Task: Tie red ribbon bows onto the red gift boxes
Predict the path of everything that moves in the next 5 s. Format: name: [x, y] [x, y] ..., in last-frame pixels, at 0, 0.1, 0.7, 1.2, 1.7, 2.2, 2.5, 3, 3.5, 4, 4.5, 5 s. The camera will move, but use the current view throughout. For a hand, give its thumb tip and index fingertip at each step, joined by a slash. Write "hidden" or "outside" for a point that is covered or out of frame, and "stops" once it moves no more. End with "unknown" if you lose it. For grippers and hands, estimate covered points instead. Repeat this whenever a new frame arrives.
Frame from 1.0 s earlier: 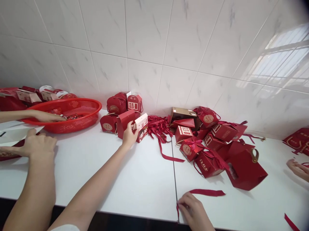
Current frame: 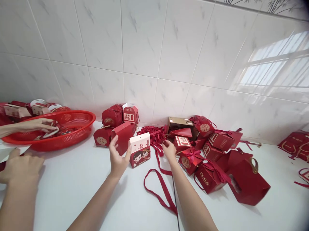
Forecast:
red and cream gift box with cartoon couple: [140, 150] [138, 140] [138, 140] [138, 140] [138, 140] [143, 148] [156, 156] [156, 158] [157, 157] [157, 158] [150, 155] [150, 152]
short dark red ribbon strap: hidden hidden [159, 152] [164, 169] [161, 163] [162, 149] [164, 158] [165, 157] [165, 158] [165, 160] [154, 157] [158, 147]
left hand: [132, 146]/[120, 136] [133, 142]/[122, 132] [159, 153]/[159, 154] [160, 163]/[168, 159] [158, 151]/[158, 149] [144, 139]/[138, 121] [154, 141]/[151, 135] [155, 145]/[153, 147] [156, 147]/[153, 151] [166, 162]/[158, 154] [153, 151]/[148, 149] [149, 141]/[143, 141]

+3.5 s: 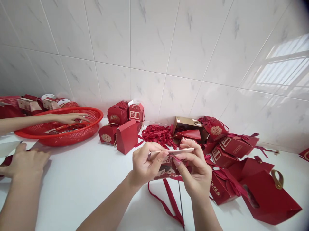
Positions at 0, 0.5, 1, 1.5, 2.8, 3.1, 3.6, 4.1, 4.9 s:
red and cream gift box with cartoon couple: [167, 165] [167, 168] [158, 163] [158, 158] [174, 164] [176, 165] [175, 167] [174, 168] [172, 171]
short dark red ribbon strap: [175, 166] [176, 169] [163, 165] [167, 152] [200, 161] [192, 165] [187, 171] stops
left hand: [165, 152]/[162, 157] [178, 173]/[168, 162] [162, 157]/[157, 155] [157, 145]/[150, 145] [174, 170]/[179, 173] [175, 172]/[178, 177] [176, 174]/[180, 179] [177, 176]/[180, 179] [177, 170]/[179, 170]
right hand: [176, 159]/[176, 159] [177, 160]/[191, 156] [183, 172]/[188, 157] [179, 162]/[178, 164] [207, 156]/[214, 152] [190, 161]/[187, 156] [183, 166]/[177, 162] [185, 167]/[179, 167] [183, 169]/[177, 169]

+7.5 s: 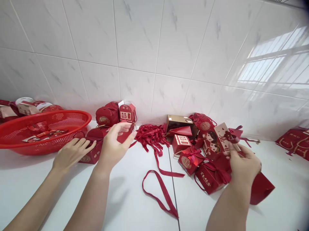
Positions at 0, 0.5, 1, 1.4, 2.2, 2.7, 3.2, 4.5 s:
short dark red ribbon strap: hidden [222, 146] [210, 146] stops
plain red gift box: [125, 133] [120, 138] [125, 137] [162, 163] [147, 169] [120, 152] [119, 151] [122, 152]
left hand: [135, 133]/[132, 126] [117, 128]/[113, 124] [124, 132]/[114, 123] [155, 147]/[140, 125] [153, 141]/[155, 142] [114, 127]/[115, 130] [114, 127]/[116, 129] [120, 128]/[122, 128]

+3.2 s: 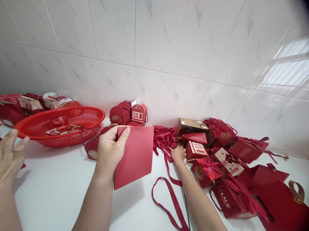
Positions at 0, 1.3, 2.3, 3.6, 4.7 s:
plain red gift box: [134, 155] [137, 157] [137, 158] [154, 168] outside
short dark red ribbon strap: hidden [170, 161] [173, 170] [204, 184] [203, 191]
left hand: [129, 129]/[132, 130] [135, 130]/[137, 130] [135, 130]/[136, 130] [151, 153]/[158, 152] [184, 218]/[202, 226]
right hand: [173, 147]/[177, 145] [178, 165]/[169, 159] [176, 170]/[172, 171] [200, 173]/[201, 170] [203, 189]/[206, 199]

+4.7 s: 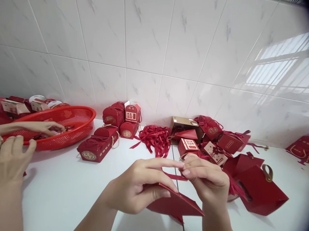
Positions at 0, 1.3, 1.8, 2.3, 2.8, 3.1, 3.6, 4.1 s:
plain red gift box: [176, 203] [169, 177] [178, 174] [154, 162] [152, 158] [153, 157] [160, 168] [181, 178]
short dark red ribbon strap: [183, 172] [181, 176] [181, 181] [159, 160] [154, 157] [156, 157] [178, 152] [208, 166]
left hand: [169, 194]/[181, 197] [168, 165]/[176, 163] [182, 180]/[175, 180] [149, 146]/[143, 149] [144, 142]/[138, 146] [148, 144]/[143, 148] [158, 154]/[153, 156] [178, 184]/[177, 188]
right hand: [185, 172]/[184, 176] [180, 164]/[188, 163] [182, 181]/[182, 160] [174, 167]/[181, 157] [167, 165]/[169, 166] [158, 164]/[159, 164] [195, 154]/[197, 154] [202, 165]/[208, 157]

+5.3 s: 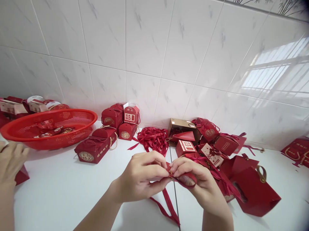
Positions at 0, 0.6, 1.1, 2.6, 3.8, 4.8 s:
long red ribbon: [168, 203] [168, 203] [168, 203] [168, 203] [168, 203] [160, 185]
plain red gift box: [173, 175] [167, 176] [167, 178] hidden hidden hidden
red gift box with small loop handle: [184, 136] [184, 136] [184, 136] [184, 136] [211, 111] hidden
left hand: [170, 176]/[170, 181] [170, 173]/[171, 177] [170, 175]/[170, 178] [158, 153]/[159, 136] [150, 146]/[154, 139] [136, 136]/[135, 136]
right hand: [180, 175]/[174, 178] [179, 179]/[177, 173] [179, 187]/[185, 176] [211, 138]/[213, 131] [216, 111]/[219, 108] [163, 217]/[169, 205]

